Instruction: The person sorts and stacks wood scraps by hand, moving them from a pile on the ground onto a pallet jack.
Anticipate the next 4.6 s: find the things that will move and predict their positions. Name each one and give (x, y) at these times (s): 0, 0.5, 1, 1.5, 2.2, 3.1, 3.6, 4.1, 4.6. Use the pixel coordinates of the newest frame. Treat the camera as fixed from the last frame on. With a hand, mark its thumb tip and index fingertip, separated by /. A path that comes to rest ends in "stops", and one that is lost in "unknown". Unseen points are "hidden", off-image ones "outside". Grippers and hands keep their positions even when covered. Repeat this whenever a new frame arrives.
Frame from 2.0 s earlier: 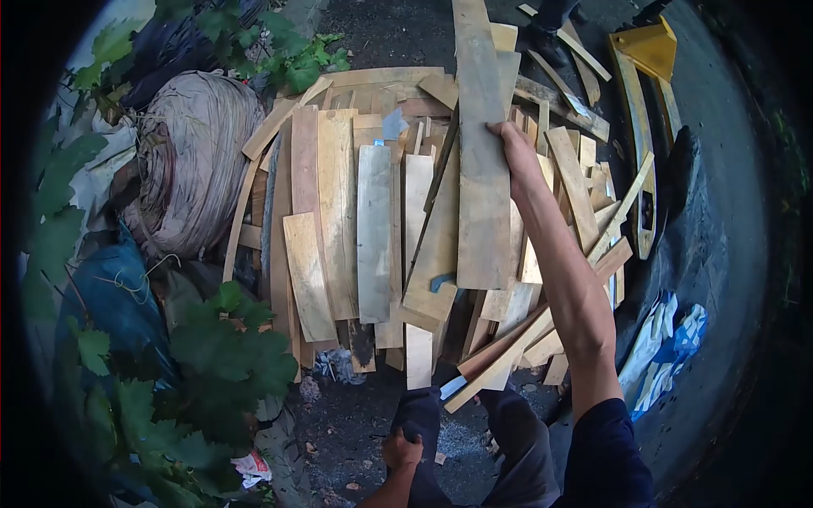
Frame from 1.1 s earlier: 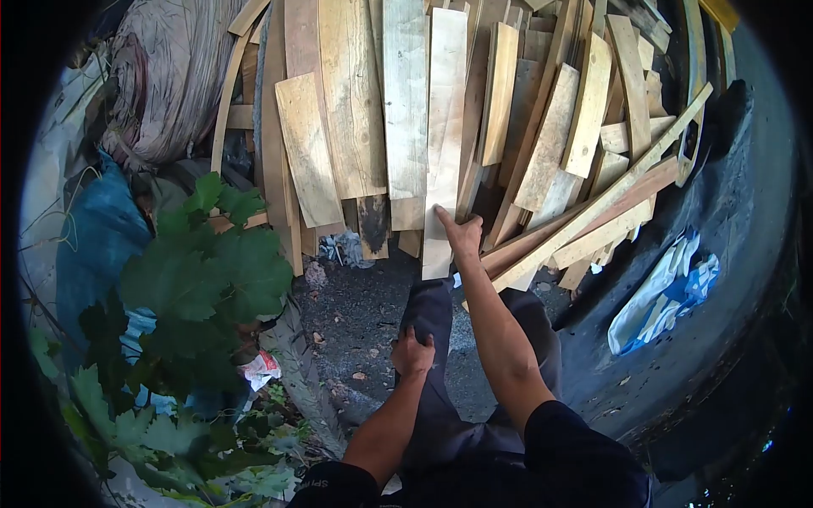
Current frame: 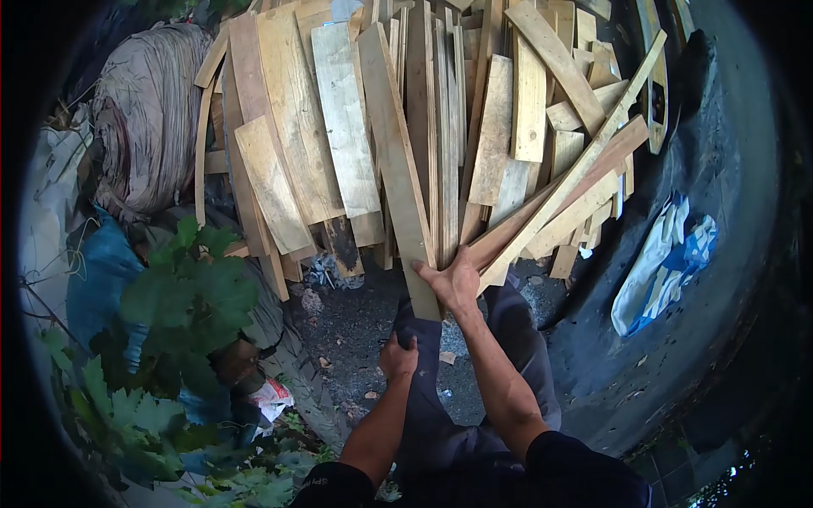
bundle of pale planks: (406, 171) (446, 252) (517, 260) (668, 174) (669, 200) stops
long reddish-brown plank: (559, 193) (559, 193) (559, 193) (559, 193) (559, 193) (531, 183) (536, 154) stops
black tarp: (667, 203) (667, 203) (667, 203) (667, 203) (667, 203) (667, 203) (667, 203) (647, 272) (648, 279)
white and blue sack: (663, 264) (663, 264) (663, 264) (663, 264) (663, 264) (663, 264) (663, 264) (663, 264) (655, 280)
left hand: (415, 337)/(394, 331) (458, 285)/(464, 278) (633, 359)/(615, 331) (730, 258)/(705, 215) (481, 385)/(444, 370) (423, 349)/(405, 335) (464, 417)/(437, 410) (546, 319)/(546, 302) (566, 292)/(582, 278)
right hand: (417, 266)/(457, 254) (492, 402)/(514, 370) (610, 448)/(610, 390) (750, 279)/(736, 257) (654, 206)/(647, 194) (538, 186)/(547, 189) (572, 288)/(575, 285) (594, 281)/(620, 277) (609, 300)/(609, 302)

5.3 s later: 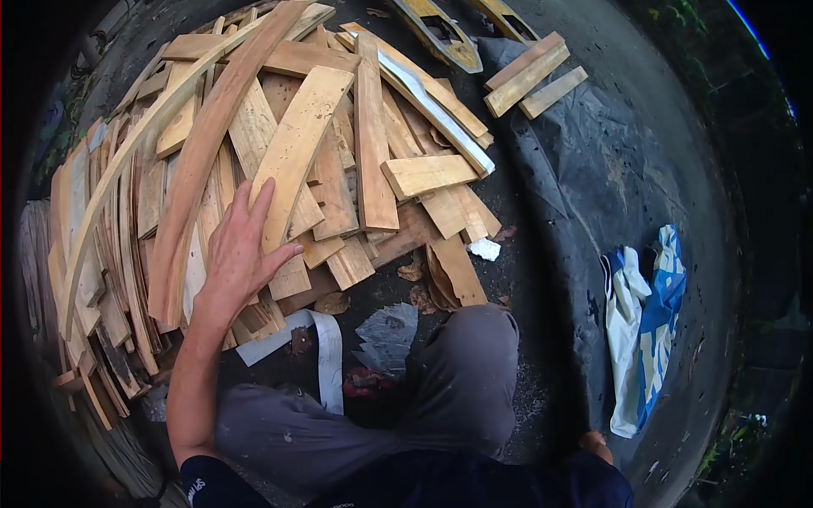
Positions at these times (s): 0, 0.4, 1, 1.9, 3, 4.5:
long reddish-brown plank: (203, 146) (203, 146) (203, 146) (203, 146) (196, 154) (233, 190)
black tarp: (610, 241) (586, 233) stops
short yellowish plank: (299, 152) (301, 148) (252, 124) (251, 120) hidden hidden
narrow tan plank: (372, 133) (372, 133) (377, 132) (344, 160) hidden hidden
left hand: (292, 249)/(265, 180) (287, 221)/(266, 167) (260, 193)/(240, 149) (255, 194)/(231, 155) (114, 293)/(89, 262) (100, 296)/(85, 280)
right hand: (584, 422)/(587, 426) (534, 313)/(532, 309) (395, 182)/(376, 205) (333, 167)/(332, 167) (132, 227)/(141, 200) (184, 229)/(187, 220)

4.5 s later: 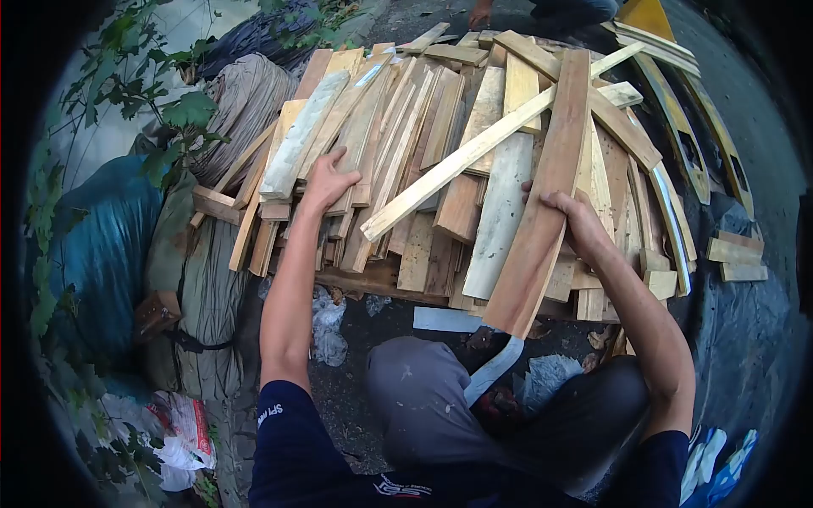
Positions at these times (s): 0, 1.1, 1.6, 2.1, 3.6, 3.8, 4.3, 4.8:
long reddish-brown plank: (554, 193) (561, 193) (551, 190) (561, 151) hidden hidden hidden hidden
pair of golden and brown planks: hidden (359, 157) (358, 157) (478, 104) hidden hidden hidden hidden
plank with black stain: (313, 229) (313, 229) hidden hidden (319, 217) (324, 216) (370, 181) (355, 160)
whitish-grey plank: (302, 133) (302, 133) (302, 133) (302, 133) (302, 133) (302, 133) (363, 125) (403, 136)
left hand: (358, 173)/(342, 149) (381, 255)/(361, 228) (300, 205)/(313, 199) (395, 218)/(398, 177) (326, 231)/(291, 229) (332, 236)/(313, 233) (384, 248)/(368, 224) (359, 256)/(352, 241)
right hand: (547, 196)/(531, 189) (549, 197)/(532, 189) (554, 194)/(538, 188) (631, 138)/(585, 130) (668, 202)/(658, 190) (562, 173)/(555, 154) (329, 201)/(329, 162) (362, 175)/(371, 159)

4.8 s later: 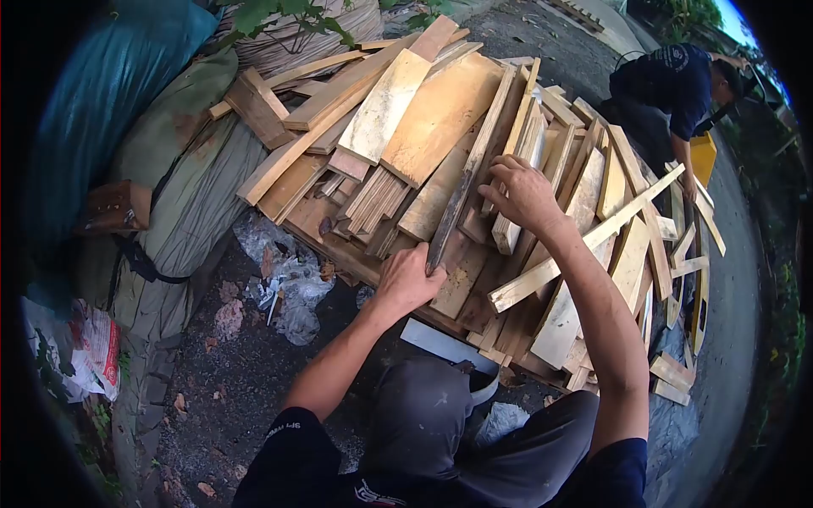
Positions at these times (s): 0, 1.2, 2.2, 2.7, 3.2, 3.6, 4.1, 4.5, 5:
plank with black stain: (473, 165) (610, 255) (652, 279) (614, 259) (602, 258) stops
wide yellow knotty plank: hidden (526, 150) (541, 195) stops
smudged brown plank: hidden hidden (496, 151) (517, 138) (598, 242) stops
left hand: (437, 269)/(430, 246) (530, 178)/(521, 189) (463, 193)/(454, 165) (499, 154)/(496, 171) (581, 337)/(560, 331) (425, 244)/(394, 226) (408, 259)/(376, 207) (385, 243)/(365, 184) (372, 236)/(354, 209)
right hand: (485, 190)/(497, 179) (625, 270)/(612, 265) (673, 286)/(656, 281) (638, 274)/(621, 269) (626, 266)/(602, 260) (620, 269)/(601, 269) stops

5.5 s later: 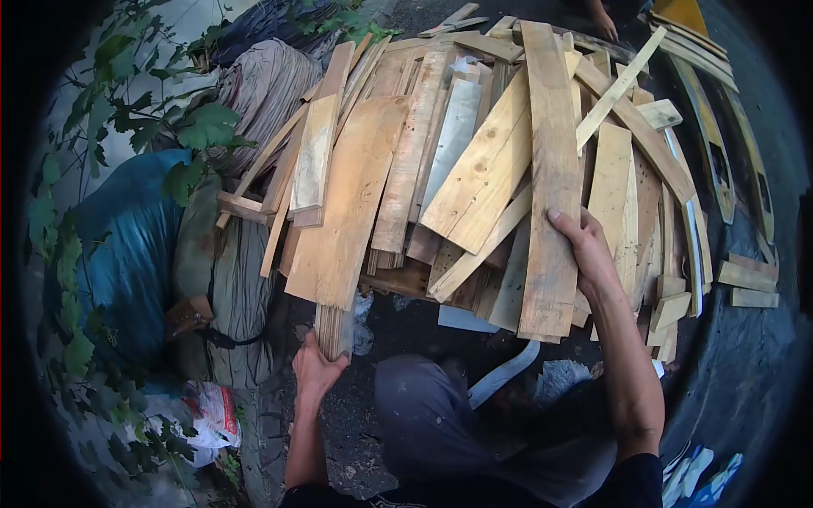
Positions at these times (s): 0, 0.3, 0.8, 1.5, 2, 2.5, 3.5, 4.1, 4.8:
plank with black stain: (554, 184) (577, 165) (670, 209) (771, 376) hidden hidden hidden hidden hidden
smudged brown plank: (554, 178) (575, 160) (666, 200) (773, 370) hidden hidden hidden hidden hidden
stack of thin tan slats: (343, 279) (335, 264) (167, 273) hidden hidden hidden hidden hidden hidden
wide orange-tan board: (348, 203) (316, 106) hidden hidden hidden hidden hidden hidden hidden
short pale speckled plank: (314, 152) (314, 152) (314, 152) (314, 152) (314, 152) (314, 152) (314, 152) (378, 129) (507, 116)
pinkish-brown plank: hidden hidden (345, 74) (345, 74) (345, 74) (345, 74) (345, 74) (345, 74) (390, 123)
smooth tan plank: hidden hidden hidden hidden hidden hidden (298, 109) (290, 116) (329, 116)
left hand: (342, 354)/(315, 335) (333, 368)/(308, 347) (102, 397)/(146, 414) unknown
right hand: (553, 211)/(554, 209) (590, 214)/(588, 212) (726, 283)/(686, 296) unknown

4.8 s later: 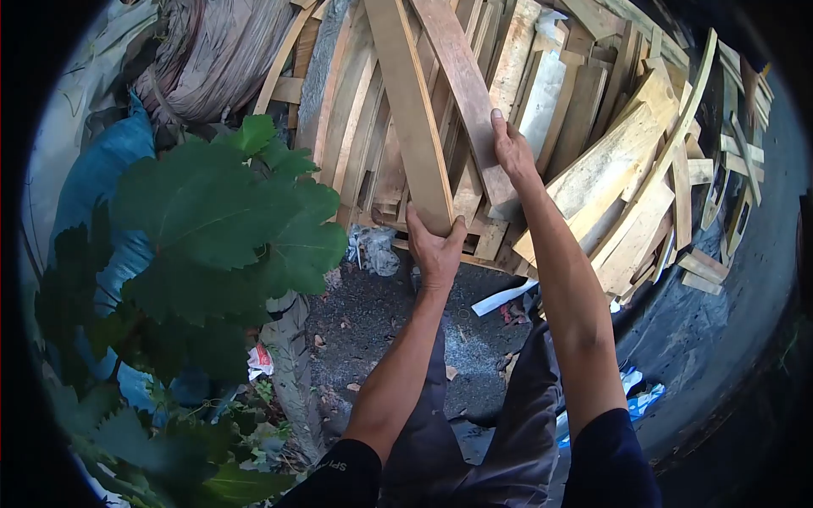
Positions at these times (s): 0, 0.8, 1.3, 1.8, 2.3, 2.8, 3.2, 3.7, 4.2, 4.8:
pinkish-brown plank: (470, 102) (497, 236) (543, 239) (698, 312) (715, 329) (773, 277) hidden hidden hidden hidden
smooth tan plank: (413, 108) (531, 211) (557, 233) (702, 315) (714, 334) (773, 277) hidden hidden hidden hidden
bunch of mottled pinkish planks: hidden (408, 120) (426, 128) (596, 263) (651, 288) (733, 209) (733, 209) hidden hidden hidden
bunch of grey-tan planks: hidden hidden hidden hidden hidden hidden hidden (374, 107) (375, 93) (444, 98)
broad orange plank: hidden hidden hidden hidden hidden hidden hidden (351, 111) (338, 99) (327, 99)
left hand: (457, 220)/(415, 202) (445, 183)/(417, 155) (413, 178)/(399, 162) (613, 430)/(608, 392) (713, 347)/(710, 335) (756, 288)/(762, 268) (529, 350)/(518, 337) (363, 208)/(319, 170) (322, 197)/(309, 161) (313, 177)/(300, 187)
right hand: (495, 115)/(504, 129) (514, 279)/(514, 264) (522, 312)/(522, 291) (647, 389)/(641, 362) (703, 344)/(693, 334) (748, 292)/(737, 283) (600, 368)/(594, 360) (484, 325)/(480, 311) (366, 139)/(389, 143) (470, 133)/(463, 140)

